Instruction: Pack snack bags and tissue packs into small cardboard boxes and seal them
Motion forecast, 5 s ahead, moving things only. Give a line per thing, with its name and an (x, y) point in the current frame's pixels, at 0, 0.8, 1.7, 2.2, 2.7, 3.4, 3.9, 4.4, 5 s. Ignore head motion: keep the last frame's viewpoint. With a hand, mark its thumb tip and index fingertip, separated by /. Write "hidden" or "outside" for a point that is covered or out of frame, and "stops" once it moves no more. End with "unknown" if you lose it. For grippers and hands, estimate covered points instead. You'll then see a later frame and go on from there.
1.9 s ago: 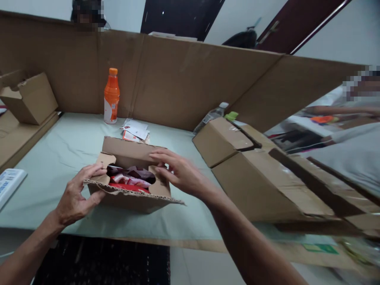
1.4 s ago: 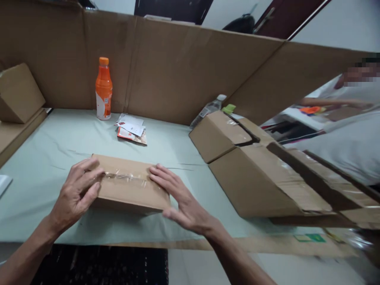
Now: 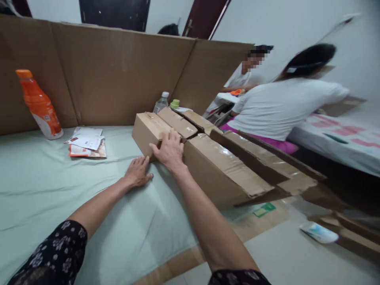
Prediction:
small cardboard box with clear tape: (150, 135) (147, 142) stops
orange-red nut snack bag: (87, 151) (87, 151) (87, 151) (87, 151) (87, 151) (109, 196) (131, 179) (120, 179) (112, 185)
left hand: (154, 174)/(153, 165) outside outside outside outside outside unknown
right hand: (155, 145)/(165, 133) (88, 197)/(87, 188) (104, 179)/(99, 169) unknown

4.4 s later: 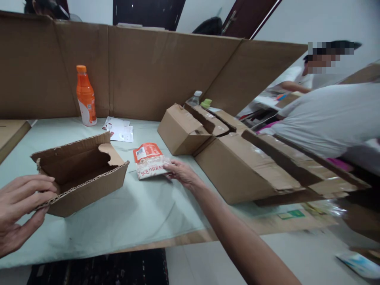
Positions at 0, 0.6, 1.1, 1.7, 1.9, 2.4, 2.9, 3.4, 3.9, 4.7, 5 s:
small plain cardboard box: (83, 176) (85, 180) (71, 196) (68, 206) (54, 217) (95, 187) (104, 183) (97, 185) (98, 186) (87, 193) (90, 188)
orange-red nut snack bag: (150, 161) (144, 164) (150, 116) (86, 190) (88, 197) (98, 194) stops
white Super Meal pouch: (119, 131) (119, 131) (119, 131) (119, 131) (119, 131) (119, 131) (119, 131) (110, 136) (115, 134) (99, 182) (105, 189)
left hand: (43, 198)/(57, 201) (38, 204)/(59, 208) (35, 204)/(56, 207) (39, 204)/(57, 203) (57, 211)/(74, 197) (71, 207)/(82, 211) (81, 209)/(91, 202) (80, 212)/(92, 204) (75, 210)/(87, 210) (73, 216)/(85, 206) (77, 218)/(88, 206)
right hand: (161, 165)/(164, 165) (147, 169)/(152, 173) (137, 157)/(140, 166) (123, 184)/(117, 194) (108, 191)/(109, 199) (120, 140)/(117, 145) (125, 134)/(127, 134) (117, 136)/(120, 135) (118, 138)/(120, 136) (113, 177)/(107, 179) (106, 184)/(104, 189)

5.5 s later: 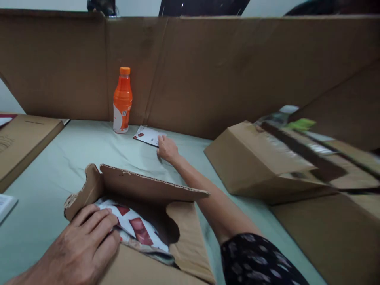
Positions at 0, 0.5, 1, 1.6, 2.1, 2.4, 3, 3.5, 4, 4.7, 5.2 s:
small plain cardboard box: (142, 226) (142, 222) (144, 214) (146, 207) (145, 206) (147, 211) (144, 211) (142, 210) (130, 201) (234, 242) (306, 228)
white Super Meal pouch: (148, 137) (173, 148) (150, 210) (121, 221) (121, 257) (121, 257) hidden hidden hidden hidden hidden
left hand: (108, 273)/(120, 245) (96, 261)/(114, 249) (99, 255)/(112, 241) (102, 251)/(110, 246) (97, 248)/(112, 241) (80, 276)/(90, 273) (90, 223)/(95, 201) (99, 210)/(112, 202) (96, 206)/(106, 191) (150, 247)/(154, 209) (138, 228)/(143, 216)
right hand: (153, 149)/(154, 141) (195, 155)/(187, 157) (222, 222)/(205, 210) (143, 223)/(135, 216) (187, 237)/(172, 225) (187, 250)/(175, 245) (193, 212)/(177, 194) (182, 239)/(164, 218) (160, 260)/(150, 202) outside/(325, 270) (361, 266)/outside

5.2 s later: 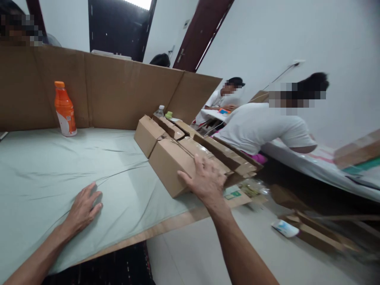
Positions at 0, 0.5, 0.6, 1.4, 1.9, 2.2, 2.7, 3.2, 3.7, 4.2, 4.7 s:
small plain cardboard box: (177, 166) (180, 171) (180, 171) (180, 171) (180, 171) (180, 171) (180, 171) (180, 171) (180, 171) (180, 171) (145, 174)
left hand: (98, 203)/(101, 195) (108, 215)/(107, 198) (110, 222)/(107, 201) (117, 251)/(111, 222) (114, 251)/(110, 226) (113, 251)/(109, 226) (110, 247)/(108, 223) (111, 246)/(109, 222) (109, 244)/(108, 221) (113, 248)/(109, 224) (85, 236)/(77, 201)
right hand: (182, 169)/(195, 156) (125, 185)/(124, 174) (124, 188)/(124, 178) (132, 211)/(131, 198) (133, 213)/(132, 199) (133, 213)/(133, 199) (131, 212)/(130, 198) (132, 211)/(131, 198) (138, 212)/(134, 205) (182, 171)/(190, 163) (142, 182)/(139, 173)

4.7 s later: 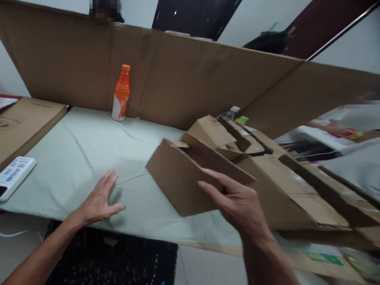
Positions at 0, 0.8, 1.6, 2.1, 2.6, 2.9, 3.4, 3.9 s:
small plain cardboard box: (193, 174) (125, 177) (124, 177) (116, 157) (115, 156) (114, 158) (117, 159) (115, 149)
orange-red nut snack bag: hidden (110, 163) (110, 163) (110, 163) (110, 163) (110, 163) (118, 148) (151, 88)
white Super Meal pouch: hidden (119, 176) (126, 146) (144, 125) (135, 122) stops
white Super Meal pouch: hidden (121, 168) (125, 142) (143, 122) (129, 123) stops
left hand: (121, 206)/(119, 174) (100, 189)/(96, 148) (99, 191)/(94, 152) (95, 184)/(86, 148) stops
right hand: (199, 181)/(195, 171) (145, 183)/(136, 184) (140, 143)/(144, 154) (153, 123)/(154, 126) (120, 131)/(115, 131) (130, 158)/(117, 155) (135, 141)/(132, 148) (168, 93)/(167, 94)

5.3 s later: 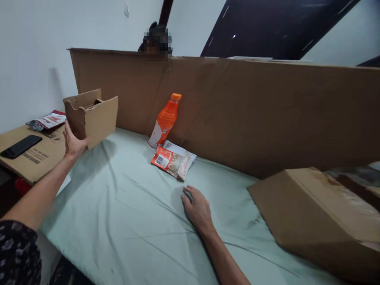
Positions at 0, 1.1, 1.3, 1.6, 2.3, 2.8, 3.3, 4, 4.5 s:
small cardboard box with clear tape: (315, 218) (315, 218) (315, 218) (317, 203) (190, 264) (190, 259) (192, 258) (176, 232) (173, 226)
pink and white snack packets: hidden hidden hidden hidden (217, 279) (182, 246) (187, 244) (193, 161) (180, 153)
right hand: (182, 195)/(180, 190) (195, 187)/(191, 180) (291, 195)/(312, 180) (348, 205)/(361, 198) unknown

